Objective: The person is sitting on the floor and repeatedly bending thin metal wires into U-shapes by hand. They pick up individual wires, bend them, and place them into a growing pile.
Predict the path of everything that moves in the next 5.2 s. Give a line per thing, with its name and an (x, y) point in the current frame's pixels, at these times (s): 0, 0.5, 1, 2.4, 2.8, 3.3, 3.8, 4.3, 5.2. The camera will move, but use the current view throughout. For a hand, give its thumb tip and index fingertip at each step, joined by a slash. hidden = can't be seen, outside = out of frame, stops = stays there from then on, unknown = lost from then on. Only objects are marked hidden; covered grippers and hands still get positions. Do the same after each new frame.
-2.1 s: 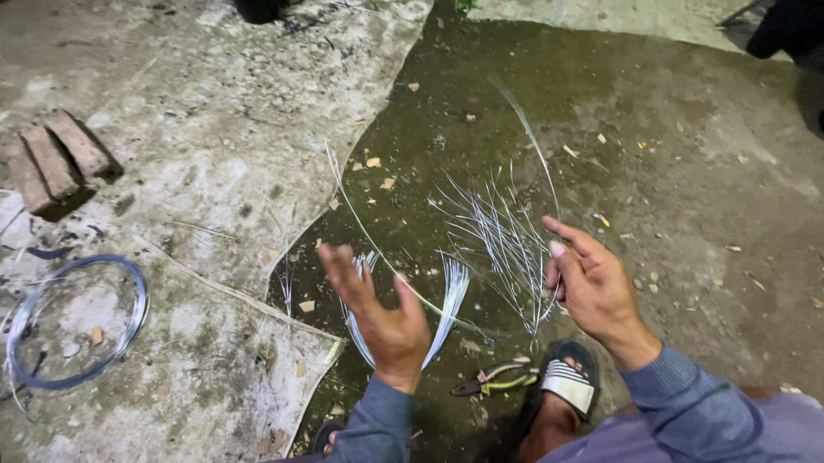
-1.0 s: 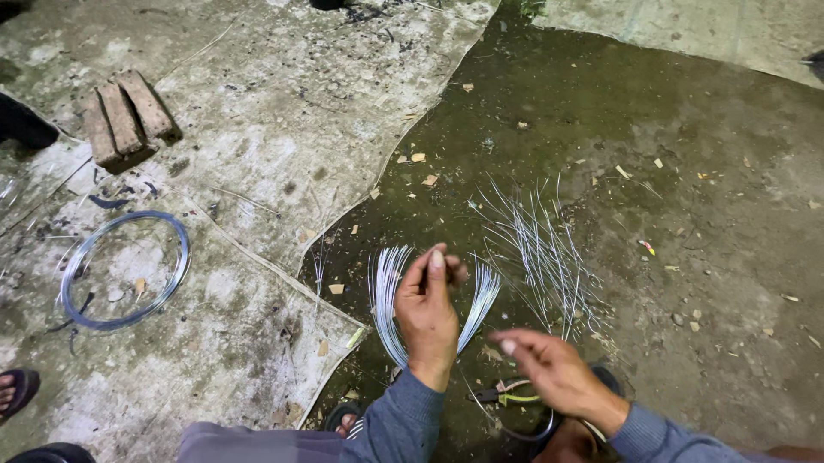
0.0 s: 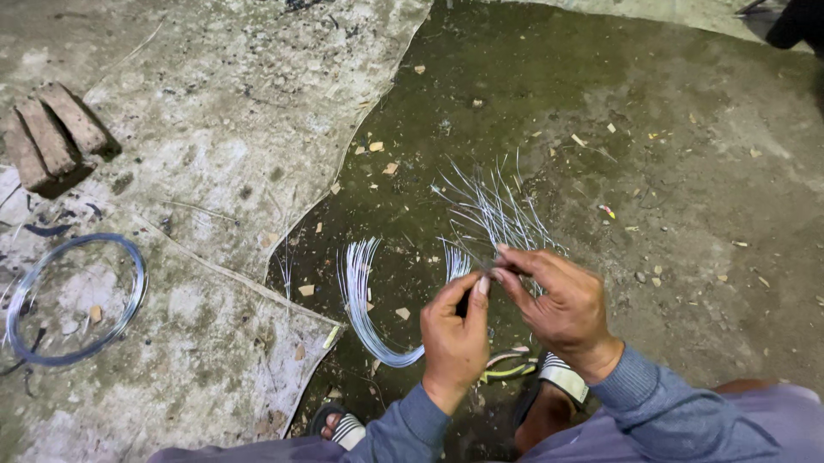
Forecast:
thin metal wire: (492, 269) (442, 311) (443, 294) (499, 276) (500, 290) (497, 288) (497, 288) (491, 294) (492, 298)
left hand: (483, 283)/(485, 275) (394, 254)/(408, 245) (349, 243)/(361, 237) (497, 285)/(487, 266) (491, 287)/(494, 285) (487, 284)/(489, 282) (493, 292)/(489, 290) (489, 297)/(487, 314) (489, 304)/(491, 320)
right hand: (501, 274)/(504, 240) (453, 330)/(449, 312) (485, 313)/(489, 305) (512, 283)/(511, 282) (508, 297)/(501, 299) (507, 292)/(503, 299) (504, 296)/(501, 297) (512, 320)/(504, 299) (508, 322)/(507, 308)

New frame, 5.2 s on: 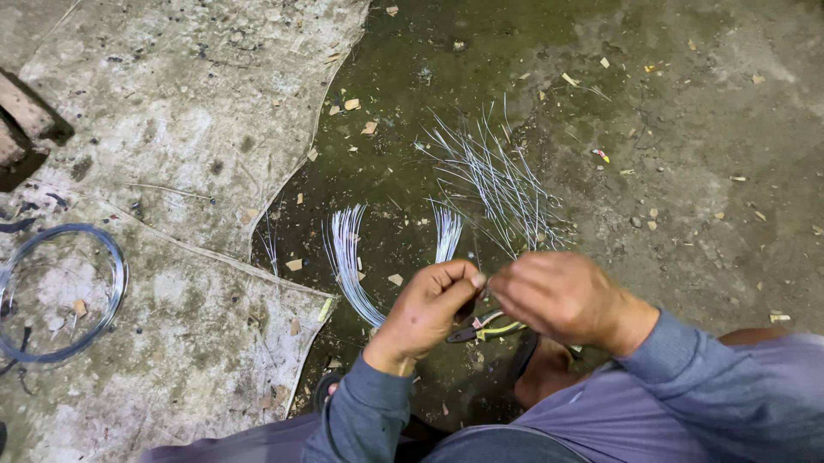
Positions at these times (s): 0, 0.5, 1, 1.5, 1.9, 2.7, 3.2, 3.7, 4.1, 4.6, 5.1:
thin metal wire: (482, 273) (491, 269) (487, 279) (491, 263) (498, 274) (634, 197) (581, 130) (529, 177) (490, 212) (443, 255) (535, 278)
left hand: (479, 279)/(482, 296) (488, 276)/(481, 274) (486, 287)/(482, 306) (481, 277)/(481, 252) (487, 286)/(490, 274) (464, 293)/(469, 289) (400, 339)/(396, 321) (393, 321)/(393, 327) (394, 310)/(395, 309) (414, 247)/(407, 258) (414, 235)/(400, 229)
right hand: (500, 298)/(498, 284) (505, 274)/(500, 281) (497, 304)/(497, 292) (505, 271)/(506, 262) (508, 270)/(531, 283) (705, 146)/(722, 174) (609, 143)/(599, 149) (540, 243)/(549, 217) (517, 264)/(514, 235) (481, 265)/(480, 254) (565, 193)/(554, 175)

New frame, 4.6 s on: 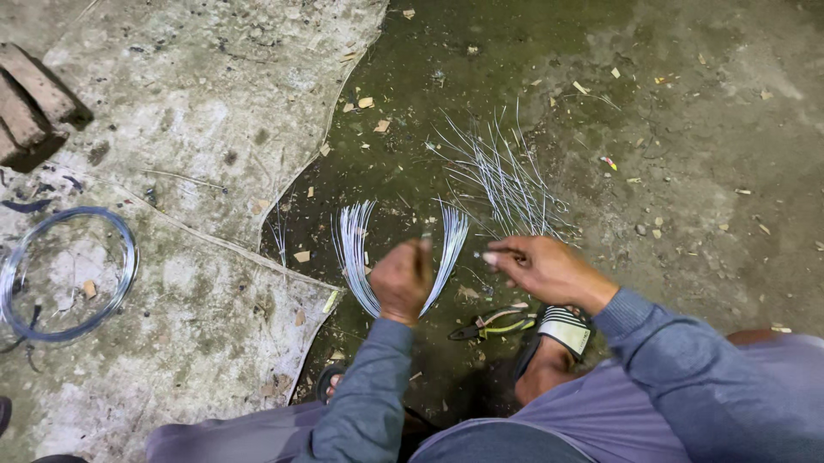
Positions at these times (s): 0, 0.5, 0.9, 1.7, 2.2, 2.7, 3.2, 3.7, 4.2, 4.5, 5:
thin metal wire: (457, 251) (548, 277) (524, 279) (480, 393) (501, 238) (502, 239) (452, 282) (446, 265) (432, 263) (435, 257) (479, 222)
left hand: (428, 242)/(421, 252) (434, 227)/(422, 221) (326, 226)/(328, 204) (410, 223)/(416, 208) (496, 249)/(498, 236) (497, 250)/(499, 241) (402, 220)/(416, 208) (351, 216)/(366, 209) (249, 227)/(266, 222) (254, 227)/(275, 219) (501, 249)/(488, 233)
right hand: (494, 262)/(493, 252) (581, 194)/(571, 177) (579, 195)/(573, 176) (474, 328)/(464, 319) (509, 238)/(513, 211) (508, 243)/(508, 229) (462, 298)/(460, 278) (484, 280)/(490, 273) (528, 274)/(534, 268) (529, 275)/(532, 268) (523, 247)/(523, 245)

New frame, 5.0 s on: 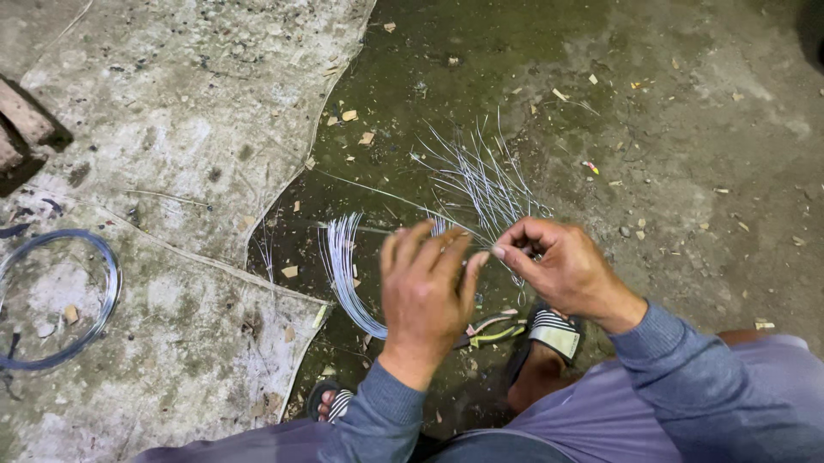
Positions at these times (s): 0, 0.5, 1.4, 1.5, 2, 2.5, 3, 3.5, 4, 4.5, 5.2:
thin metal wire: (457, 229) (491, 257) (482, 261) (479, 268) (492, 271) (484, 274) (499, 272) (489, 269) (494, 267) (501, 277) (645, 206)
left hand: (476, 254)/(463, 239) (481, 260)/(485, 255) (480, 269)/(471, 276) (478, 277)/(476, 289) (483, 274)/(476, 274) (485, 281)/(480, 301) (494, 276)/(487, 274) (489, 277)/(489, 293) (482, 281)/(487, 246) (492, 285)/(494, 274) (461, 294)/(462, 290)
right hand: (500, 252)/(501, 250) (504, 264)/(492, 265) (497, 279)/(499, 273) (495, 288)/(498, 278) (507, 270)/(502, 276) (504, 298)/(501, 288) (510, 272)/(506, 279) (507, 290)/(506, 278) (504, 276)/(511, 266) (513, 278)/(537, 287) (701, 166)/(724, 197)

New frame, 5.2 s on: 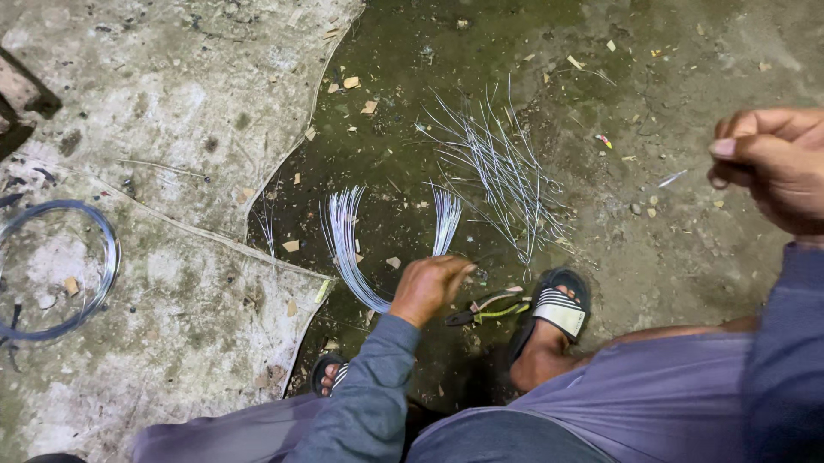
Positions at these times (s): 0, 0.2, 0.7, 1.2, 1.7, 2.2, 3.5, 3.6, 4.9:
thin metal wire: (663, 183) (644, 133) (567, 137) (490, 187) (421, 230) (536, 250) (476, 227) (481, 240) (458, 246)
left hand: (465, 272)/(465, 268) (415, 297)/(412, 289) (394, 309)/(393, 314) (392, 305)/(391, 309) (420, 238)/(415, 242) (480, 239)/(471, 235) (339, 207)/(351, 184) (355, 204)/(366, 183) (418, 208)/(434, 194)
right hand: (729, 139)/(752, 174) (700, 123)/(699, 139) (601, 159)/(595, 158) (537, 233)/(544, 207) (521, 236)/(526, 219) (568, 175)/(557, 156) (506, 249)/(488, 226) (494, 260)/(479, 241) (475, 267)/(468, 239)

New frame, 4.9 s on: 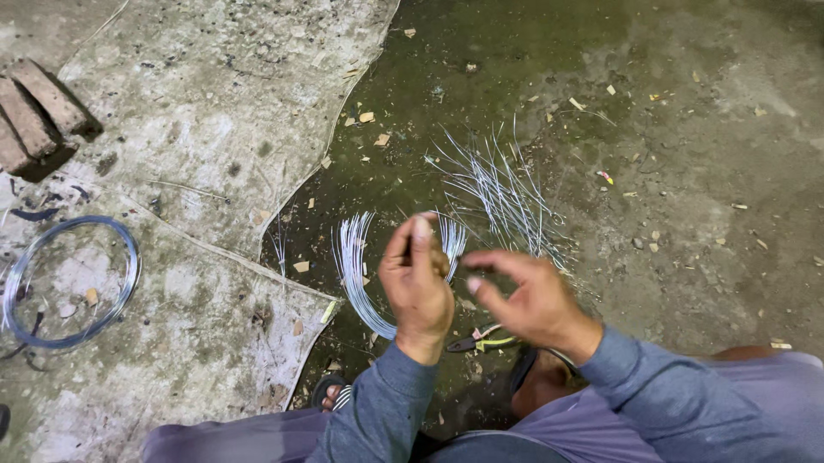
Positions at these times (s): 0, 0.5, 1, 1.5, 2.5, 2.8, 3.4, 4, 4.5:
thin metal wire: (457, 264) (442, 274) (427, 268) (428, 266) (503, 256) (503, 255) (502, 260) (500, 262) (510, 272)
left hand: (421, 227)/(436, 216) (365, 221)/(379, 215) (245, 235)/(261, 233) (258, 235)/(273, 232) (498, 258)/(502, 253) (493, 254)/(496, 252) (493, 262)/(491, 258) (496, 272)/(491, 282) (506, 271)/(499, 269)
right hand: (473, 284)/(467, 258) (471, 291)/(470, 284) (516, 282)/(521, 271) (519, 277)/(524, 270) (512, 266)/(505, 268) (517, 261)/(506, 263) (504, 269)/(502, 270) (520, 294)/(517, 267) (525, 267)/(516, 277)

